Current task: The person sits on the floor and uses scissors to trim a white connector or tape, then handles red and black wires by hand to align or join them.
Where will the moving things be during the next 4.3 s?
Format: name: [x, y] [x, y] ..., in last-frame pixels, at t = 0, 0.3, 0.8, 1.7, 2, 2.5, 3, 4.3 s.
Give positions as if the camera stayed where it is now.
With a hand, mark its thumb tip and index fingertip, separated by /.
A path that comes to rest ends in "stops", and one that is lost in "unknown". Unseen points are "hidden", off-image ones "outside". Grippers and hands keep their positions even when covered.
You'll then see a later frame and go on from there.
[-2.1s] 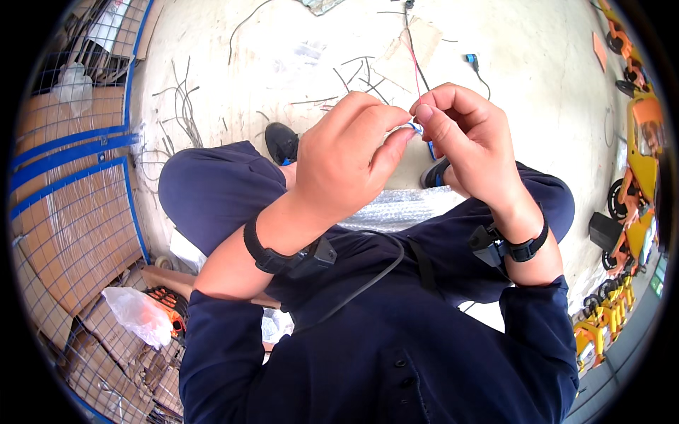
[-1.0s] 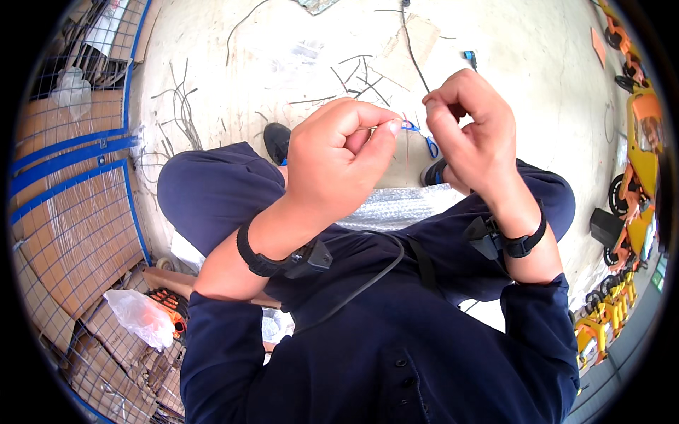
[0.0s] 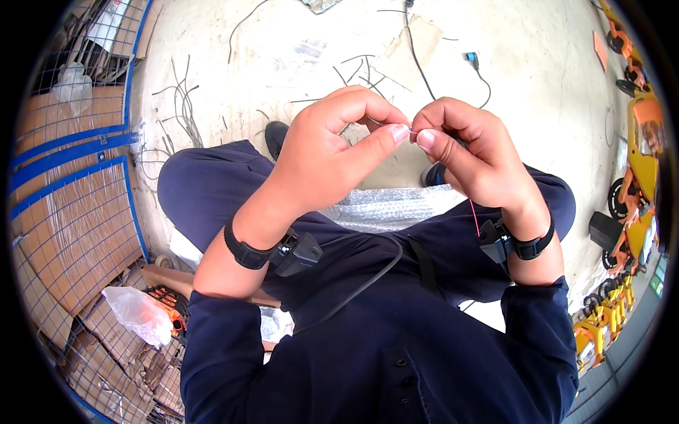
thin red wire: [446, 161] [446, 162] [438, 150] [404, 115] [405, 116] [411, 118] [403, 110] [407, 117]
left hand: [396, 133]/[399, 125] [392, 139]/[403, 132] [395, 136]/[397, 134] [395, 122]/[397, 118] [393, 124]/[395, 120] [398, 127]/[401, 122] [390, 118]/[395, 111] [396, 124]/[401, 122]
right hand: [424, 136]/[419, 140] [423, 136]/[423, 143] [422, 125]/[425, 126] [412, 124]/[414, 112] [408, 122]/[415, 115] [416, 121]/[419, 115] [412, 119]/[414, 107] [418, 120]/[409, 98]

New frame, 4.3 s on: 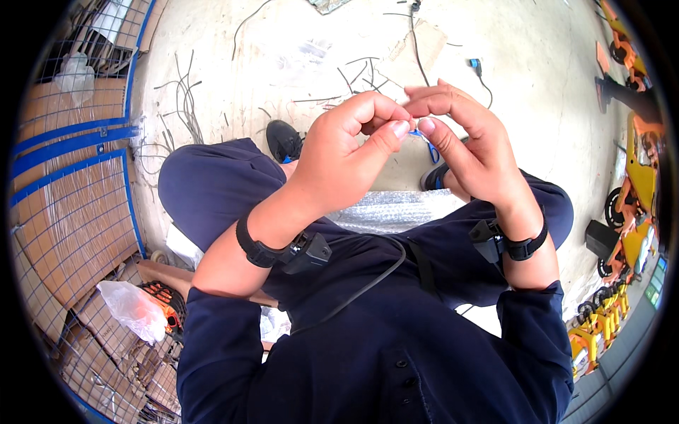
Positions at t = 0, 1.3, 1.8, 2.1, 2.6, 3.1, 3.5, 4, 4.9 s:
thin red wire: [415, 121] [439, 146] [426, 116] [417, 107] [424, 106] [427, 120] [434, 112] [416, 100] [396, 87]
left hand: [404, 127]/[408, 126] [420, 161]/[429, 159] [411, 137]/[421, 129] [404, 129]/[415, 111] [411, 136]/[424, 111] [413, 144]/[426, 136] [408, 128]/[426, 120] [398, 120]/[414, 117] [381, 106]/[388, 107]
right hand: [425, 124]/[418, 103] [442, 128]/[443, 136] [450, 105]/[454, 85] [426, 135]/[414, 130] [423, 133]/[422, 134] [434, 98]/[419, 118] [452, 92]/[434, 103] [441, 90]/[429, 110] [427, 143]/[428, 138]

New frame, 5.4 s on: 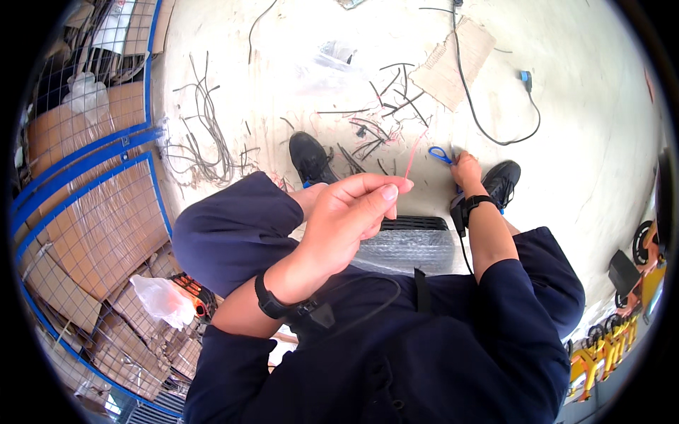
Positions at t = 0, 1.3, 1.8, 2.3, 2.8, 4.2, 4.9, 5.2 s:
blue-handled scissors: [452, 162] [424, 270] [421, 293] [410, 325] [422, 377] outside [480, 208] [462, 171]
thin red wire: [410, 163] [445, 249] [446, 261] [438, 257] [431, 257] [429, 262] [413, 244] [417, 229]
left hand: [387, 191]/[406, 184] [401, 268]/[434, 251] [406, 277]/[434, 263] [403, 279]/[426, 268] [394, 279]/[422, 261] [400, 284]/[420, 272] [382, 267]/[401, 244] [386, 255]/[401, 239]
right hand: [454, 164]/[460, 159] [420, 289]/[432, 290] [430, 287]/[443, 291] [433, 287]/[443, 288] [486, 282]/[482, 287] [437, 293]/[449, 290] [490, 172]/[494, 176] [467, 164]/[467, 160]

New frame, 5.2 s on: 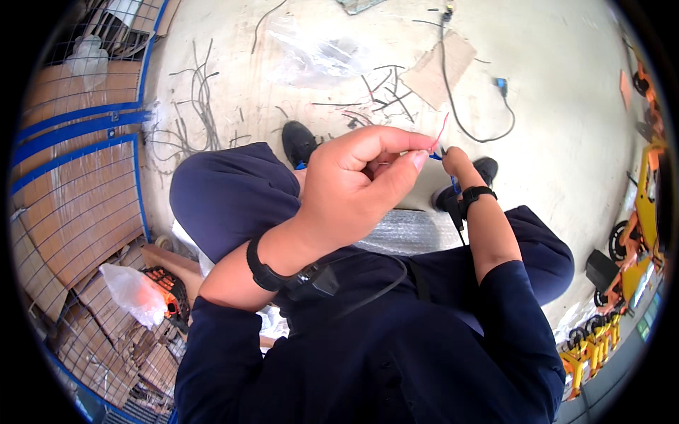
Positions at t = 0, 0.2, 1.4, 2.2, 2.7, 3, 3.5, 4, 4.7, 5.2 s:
blue-handled scissors: [445, 160] [430, 160] [441, 184] stops
thin red wire: [440, 132] [431, 119] [452, 143] [450, 144] [457, 147] [456, 146] [450, 140] [456, 144] [448, 134] [446, 141]
left hand: [415, 159]/[426, 146] [407, 147]/[414, 136] [436, 152]/[443, 145] [436, 153]/[440, 145] [439, 154]/[448, 147] [443, 157]/[451, 148] [443, 164]/[456, 156] [444, 165]/[459, 156] [446, 168]/[458, 160] [445, 170]/[445, 166]
right hand: [447, 159]/[447, 156] [437, 163]/[437, 159] [457, 150]/[460, 134] [454, 150]/[459, 146] [465, 155]/[464, 144] [462, 157]/[465, 146] [464, 160]/[464, 149] [466, 161]/[462, 150] [464, 167]/[459, 155] [463, 171]/[462, 159]

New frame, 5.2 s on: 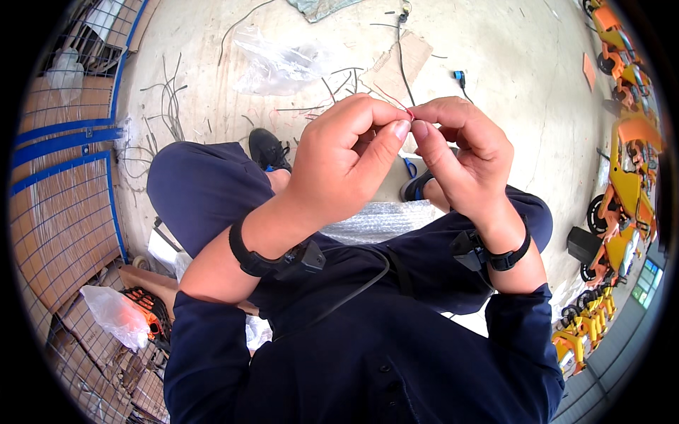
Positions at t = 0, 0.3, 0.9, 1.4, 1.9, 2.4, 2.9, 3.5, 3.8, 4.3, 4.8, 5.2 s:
thin red wire: [399, 104] [395, 105] [396, 103] [395, 101] [391, 102] [366, 92] [339, 93] [376, 93] [364, 119] [408, 141] [419, 126] [422, 128]
left hand: [401, 131]/[401, 127] [402, 130]/[397, 131] [399, 131]/[398, 130] [398, 123]/[408, 133] [396, 119]/[406, 126] [387, 115]/[396, 107] [385, 126]/[393, 119] [387, 133]/[389, 117] [380, 127]/[395, 119] [381, 128]/[398, 120] [400, 145]/[406, 129] [392, 145]/[399, 134]
right hand: [418, 130]/[415, 118] [415, 130]/[415, 123] [417, 122]/[424, 120] [415, 125]/[419, 119] [406, 127]/[402, 109] [407, 140]/[412, 127] [412, 156]/[395, 173] [427, 149]/[429, 136] [428, 146]/[428, 130] [433, 150]/[417, 165] [423, 153]/[423, 138] [415, 160]/[418, 143]

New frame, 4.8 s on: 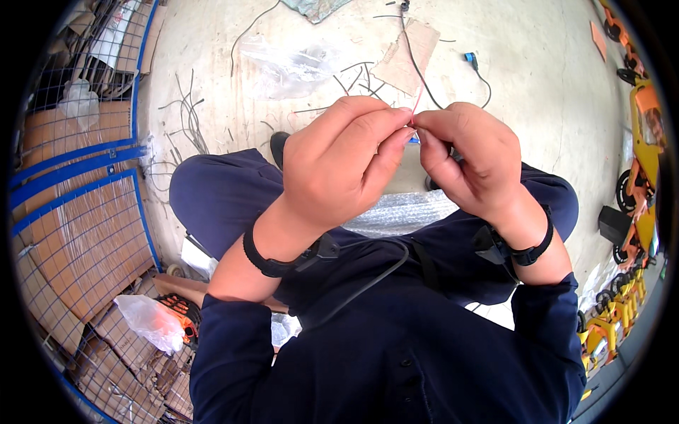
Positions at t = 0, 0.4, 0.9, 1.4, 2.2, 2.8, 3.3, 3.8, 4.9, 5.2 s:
thin red wire: [415, 109] [419, 111] [418, 116] [420, 117] [405, 129] [404, 141] [402, 113] [410, 106] stops
left hand: [398, 131]/[400, 113] [392, 132]/[395, 120] [390, 134]/[393, 126] [388, 137]/[395, 131] [396, 131]/[396, 104] [393, 135]/[394, 131] [385, 130]/[384, 114] [388, 130]/[396, 119] stops
right hand: [424, 137]/[420, 121] [419, 145]/[416, 126] [422, 152]/[415, 136] [421, 150]/[412, 137] [431, 144]/[422, 141] [420, 151]/[412, 149] [425, 133]/[416, 130] [418, 140]/[417, 129] [421, 137]/[416, 142] [417, 137]/[414, 144]

